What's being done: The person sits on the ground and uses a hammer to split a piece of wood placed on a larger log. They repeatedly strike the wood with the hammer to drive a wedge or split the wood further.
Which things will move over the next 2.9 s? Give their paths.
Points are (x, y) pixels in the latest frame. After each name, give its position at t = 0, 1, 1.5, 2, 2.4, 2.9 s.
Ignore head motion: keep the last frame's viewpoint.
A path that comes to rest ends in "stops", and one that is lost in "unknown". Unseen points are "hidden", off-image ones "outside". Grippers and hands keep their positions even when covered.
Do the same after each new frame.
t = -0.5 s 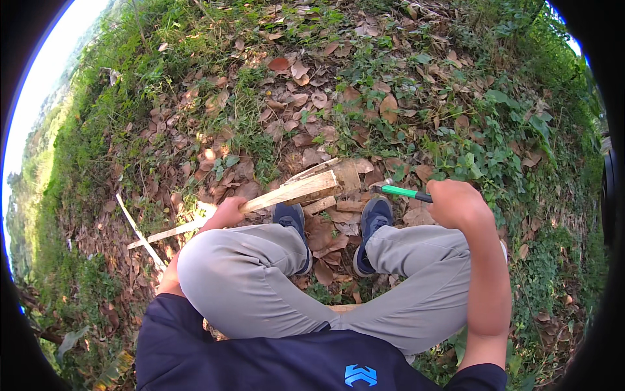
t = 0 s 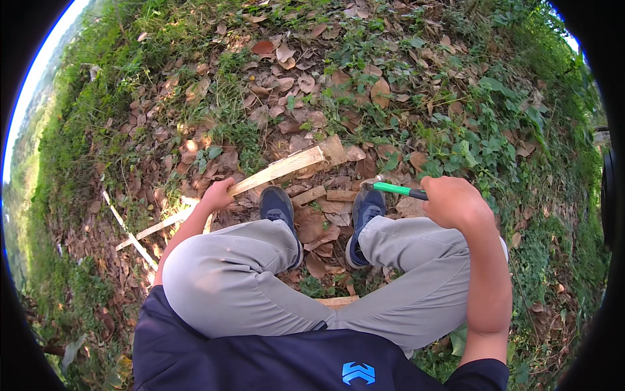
green-handled hammer: (400, 190) (395, 193) (388, 193) (392, 193) (385, 192) (388, 188)

